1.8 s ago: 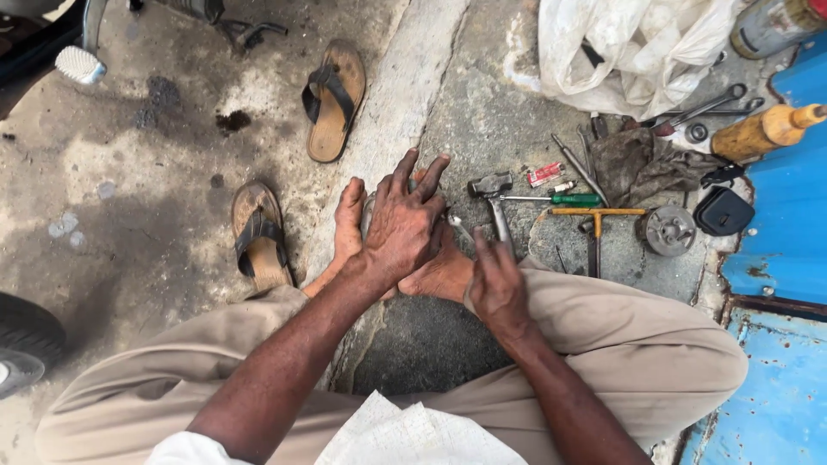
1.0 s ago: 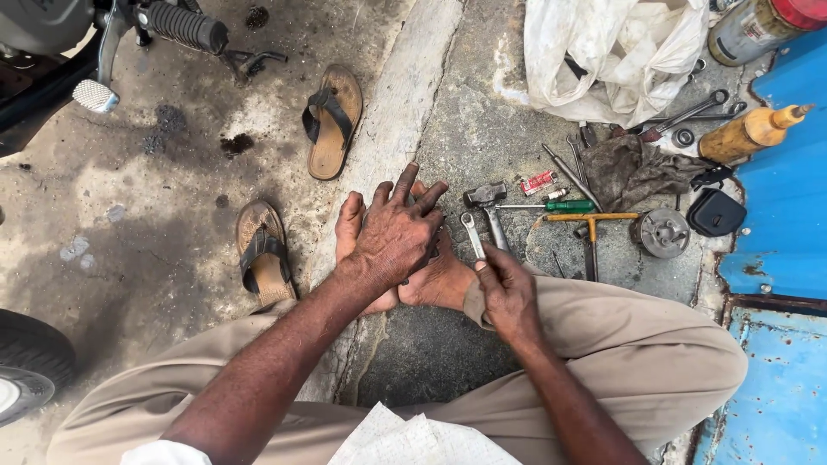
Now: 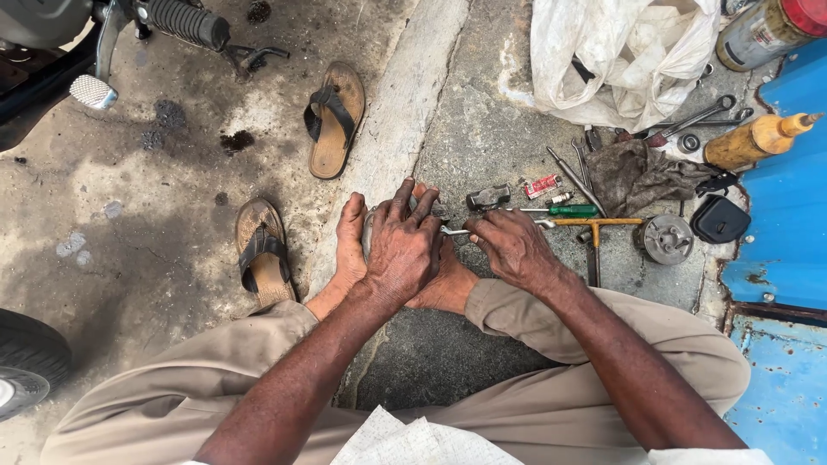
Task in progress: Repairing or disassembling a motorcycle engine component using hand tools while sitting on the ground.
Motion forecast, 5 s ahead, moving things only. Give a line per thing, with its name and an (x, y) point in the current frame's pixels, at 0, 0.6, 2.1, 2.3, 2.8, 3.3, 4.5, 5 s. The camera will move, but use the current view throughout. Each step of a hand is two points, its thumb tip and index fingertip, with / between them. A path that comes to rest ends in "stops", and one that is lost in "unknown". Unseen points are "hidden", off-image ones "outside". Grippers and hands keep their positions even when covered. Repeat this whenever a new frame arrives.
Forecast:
silver ring spanner: (494, 229) (497, 235) (505, 243) (494, 242) (447, 221) (450, 242) (511, 267) (469, 274)
small engine block with round metal housing: (392, 234) (389, 235) (398, 228) (394, 229) (397, 236) (424, 232) (405, 256) (407, 259)
left hand: (433, 243)/(429, 226) (431, 244)/(430, 218) (441, 240)/(443, 218) (441, 242)/(442, 216) (444, 247)/(406, 190) (451, 263)/(416, 205) (386, 260)/(413, 233) (385, 275)/(412, 244)
right hand: (482, 239)/(468, 223) (465, 242)/(466, 235) (475, 244)/(484, 241) (473, 248)/(482, 244) (451, 233)/(458, 235) (455, 260)/(462, 256) (499, 275)/(506, 274) (459, 277)/(458, 268)

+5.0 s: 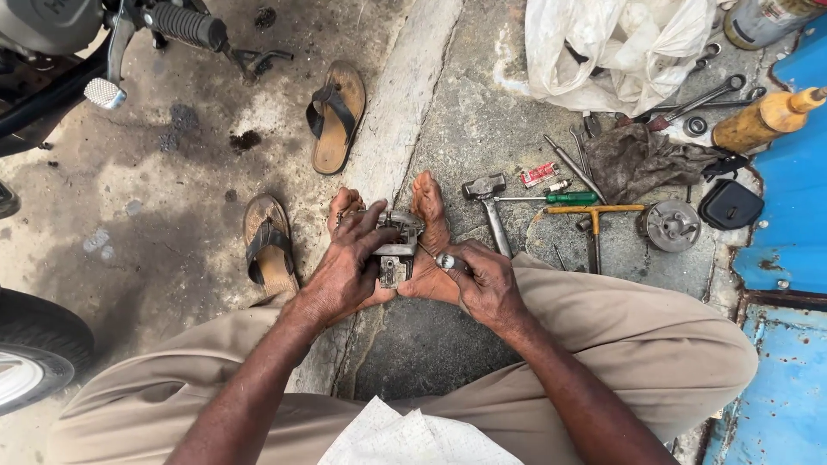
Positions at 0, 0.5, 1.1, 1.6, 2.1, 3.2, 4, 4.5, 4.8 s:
silver ring spanner: (456, 264) (435, 265) (432, 264) (421, 274) (422, 251) (423, 271) (427, 239) (420, 254) (423, 250)
small engine block with round metal housing: (394, 248) (380, 248) (382, 248) (380, 240) (386, 233) stops
left hand: (373, 264)/(398, 233) (382, 297)/(378, 278) (375, 297)/(373, 275) (401, 275)/(401, 256) (411, 260)/(415, 248) (395, 272)/(399, 253) (411, 263)/(405, 256) (405, 260)/(400, 248) (402, 268)/(399, 254)
right hand: (445, 267)/(445, 257) (434, 265)/(429, 256) (442, 265)/(429, 254) (424, 274)/(424, 258) (413, 260)/(417, 258) (415, 270)/(417, 260) (420, 251)/(426, 245) (411, 258)/(418, 274) (413, 257)/(418, 259)

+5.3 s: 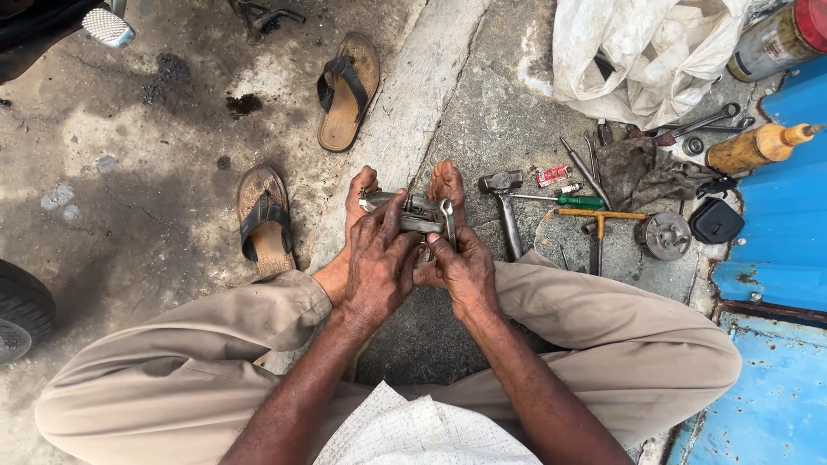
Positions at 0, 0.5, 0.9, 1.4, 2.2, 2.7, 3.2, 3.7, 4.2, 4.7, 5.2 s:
silver ring spanner: (450, 227) (456, 228) (450, 232) (616, 254) (606, 256) stops
small engine block with round metal housing: (407, 218) (407, 217) (409, 220) (407, 229) (411, 236) (410, 226) stops
left hand: (416, 250)/(418, 234) (424, 249)/(427, 227) (437, 258)/(430, 233) (415, 249)/(423, 246) (371, 208)/(375, 226) (410, 246)/(403, 236) (413, 264)/(402, 248) stops
right hand: (433, 237)/(436, 240) (430, 243)/(444, 232) (435, 245)/(437, 225) (551, 215)/(555, 204) (439, 271)/(447, 274) (449, 275)/(438, 285) (460, 267)/(458, 268) (458, 273)/(458, 263) (468, 269)/(457, 275) (459, 270)/(452, 273) (469, 258)/(468, 260)

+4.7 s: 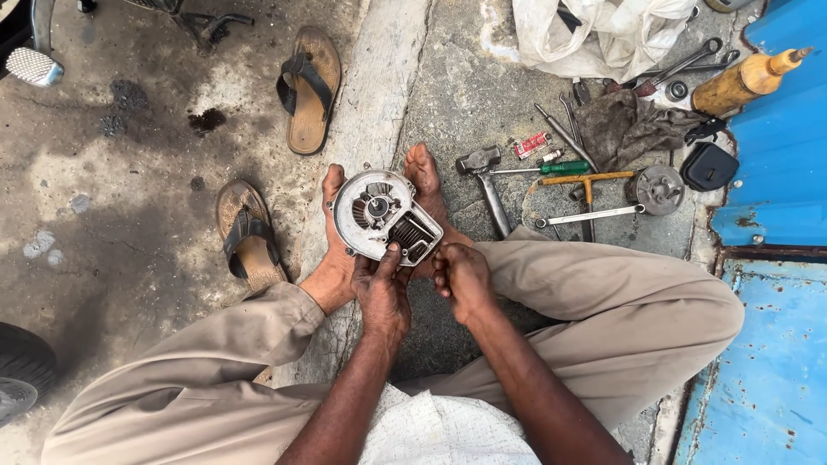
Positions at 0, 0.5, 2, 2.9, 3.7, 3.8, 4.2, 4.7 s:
right hand: (446, 252)/(439, 256) (450, 238)/(451, 240) (443, 251)/(444, 250) stops

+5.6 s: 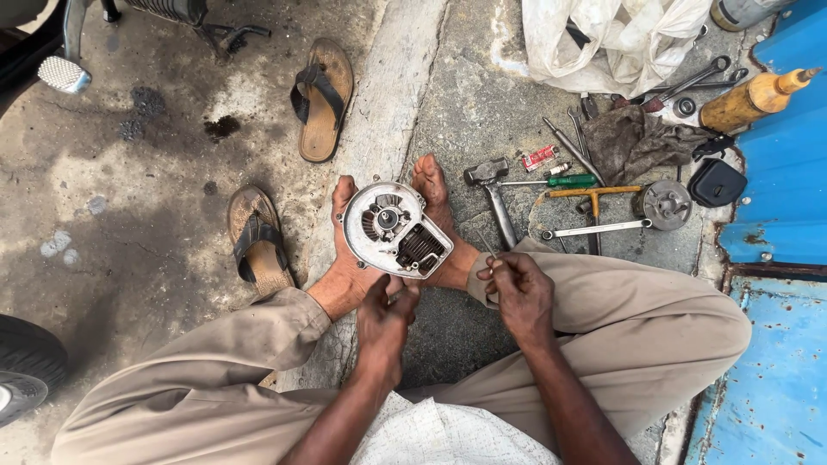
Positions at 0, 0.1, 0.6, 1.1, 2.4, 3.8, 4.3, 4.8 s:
small engine block with round metal housing: (394, 230) (394, 230) (394, 230) (394, 230) (391, 202) (394, 238) (389, 242) (392, 246)
thin metal rod: (492, 262) (480, 266) (446, 280) (470, 290) (460, 255) (389, 228) (386, 239) (392, 243)
left hand: (411, 290)/(391, 273) (424, 312)/(409, 288) (453, 283)/(459, 282) (473, 301)/(469, 299) (357, 233)/(354, 213) (383, 189)/(389, 186) (376, 198)/(390, 187) (385, 206)/(395, 183)
right hand: (501, 264)/(492, 262) (501, 289)/(492, 292) (462, 302)/(466, 291) (475, 297)/(469, 287) (476, 268)/(473, 247) (408, 234)/(405, 228) (410, 249)/(404, 238) (410, 251)/(401, 240)

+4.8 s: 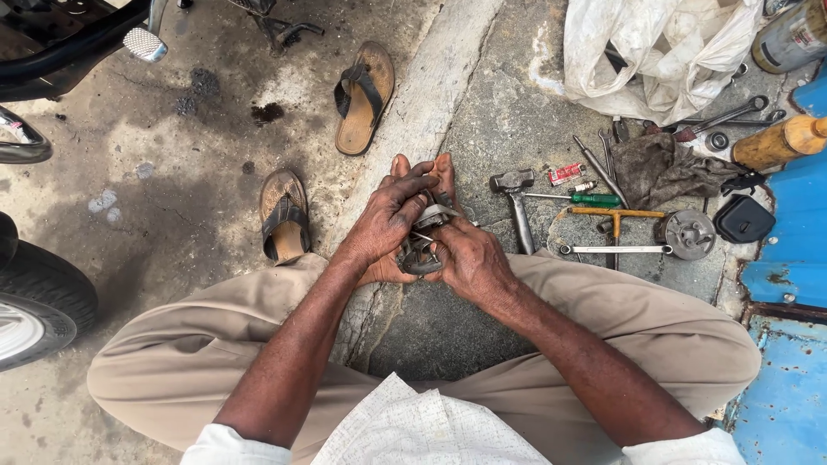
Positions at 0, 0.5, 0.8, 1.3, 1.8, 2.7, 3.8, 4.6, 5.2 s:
small engine block with round metal housing: (425, 236) (424, 238) (422, 237) (433, 228) (423, 231) (430, 225) (415, 223) stops
thin metal rod: (424, 238) (424, 235) (422, 236) (406, 237) (420, 229) (409, 234) (417, 227) stops
left hand: (423, 202)/(434, 183) (421, 199)/(432, 185) (422, 198)/(434, 184) (420, 197)/(436, 188) (421, 197)/(404, 167) (422, 195)/(410, 173) (393, 232)/(382, 196) (401, 236)/(392, 191) (401, 236)/(389, 190)
right hand: (440, 247)/(433, 236) (437, 243)/(438, 238) (433, 241)/(430, 237) (407, 248)/(404, 250) (436, 236)/(436, 230) (417, 249)/(413, 259) (434, 244)/(439, 236) (433, 241)/(432, 242) (435, 235)/(437, 235)

